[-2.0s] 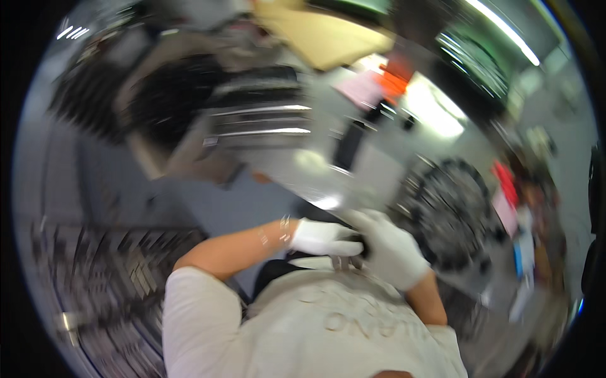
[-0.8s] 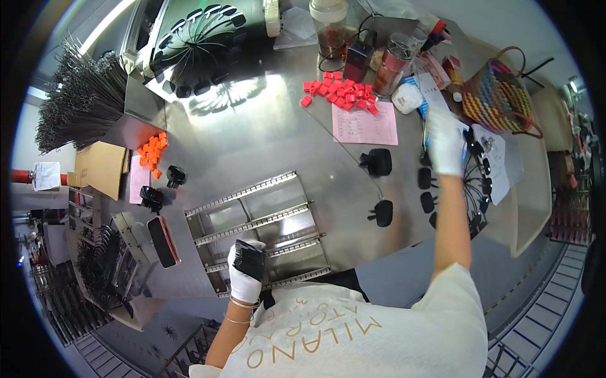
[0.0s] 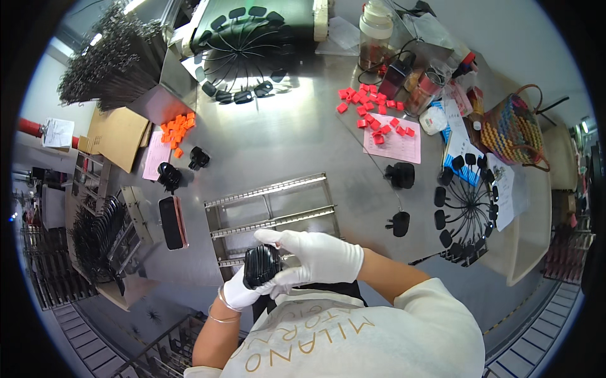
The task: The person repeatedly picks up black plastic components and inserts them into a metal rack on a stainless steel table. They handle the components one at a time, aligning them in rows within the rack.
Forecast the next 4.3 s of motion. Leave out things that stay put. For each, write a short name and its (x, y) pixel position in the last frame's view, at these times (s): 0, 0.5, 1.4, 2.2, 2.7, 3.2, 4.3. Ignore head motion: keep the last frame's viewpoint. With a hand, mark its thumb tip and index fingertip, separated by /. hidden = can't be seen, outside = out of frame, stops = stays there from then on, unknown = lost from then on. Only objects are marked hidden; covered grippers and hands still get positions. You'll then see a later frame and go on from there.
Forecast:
stack of black plastic pieces: (261, 266) (242, 243) (230, 233) (213, 253) (230, 239) (225, 233) (226, 230)
left hand: (285, 283)/(286, 274) (244, 245)/(259, 242) (229, 220)/(236, 197) (224, 228)/(225, 214) (246, 230)/(255, 229) (242, 225)/(249, 223) (244, 220)/(252, 218)
right hand: (276, 282)/(258, 235) (241, 222)/(244, 197) (274, 204)/(258, 189) (259, 210)/(247, 193) (272, 200)/(260, 183) (272, 199)/(267, 174) (271, 199)/(266, 175)

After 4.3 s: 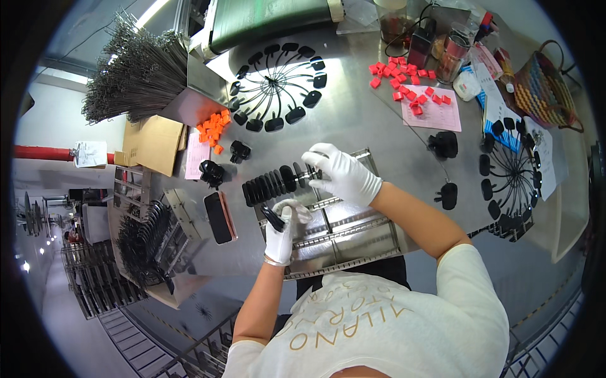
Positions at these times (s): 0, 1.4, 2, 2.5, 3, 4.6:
stack of black plastic pieces: (273, 218) (334, 161) (370, 150) (393, 124) (334, 170) hidden
left hand: (290, 207)/(298, 204) (307, 191)/(300, 152) (330, 186)/(333, 144) (324, 196)/(326, 156) (317, 186)/(322, 158) (350, 218)/(364, 206)
right hand: (315, 183)/(307, 159) (335, 183)/(330, 174) (364, 168)/(360, 141) (379, 137)/(381, 110) (334, 181)/(327, 150) (447, 141)/(444, 127)

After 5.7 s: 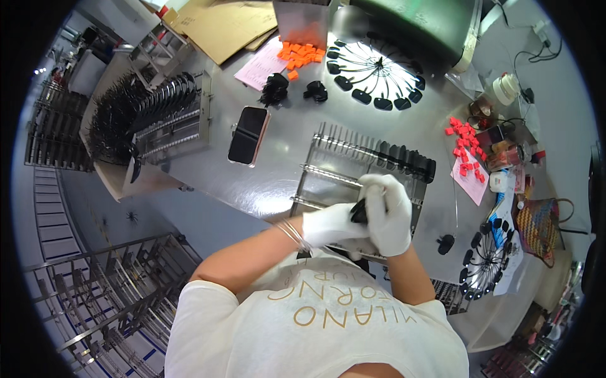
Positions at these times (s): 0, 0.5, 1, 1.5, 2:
stack of black plastic pieces: (360, 212) (303, 204) (273, 150) (259, 175) (374, 234)
left hand: (375, 234)/(376, 232) (323, 222)/(331, 219) (289, 144)/(297, 141) (279, 173)/(289, 184) (374, 245)/(379, 244)
right hand: (365, 191)/(365, 181) (311, 220)/(307, 179) (311, 186)/(304, 177) (391, 202)/(398, 177) (364, 245)/(370, 217)

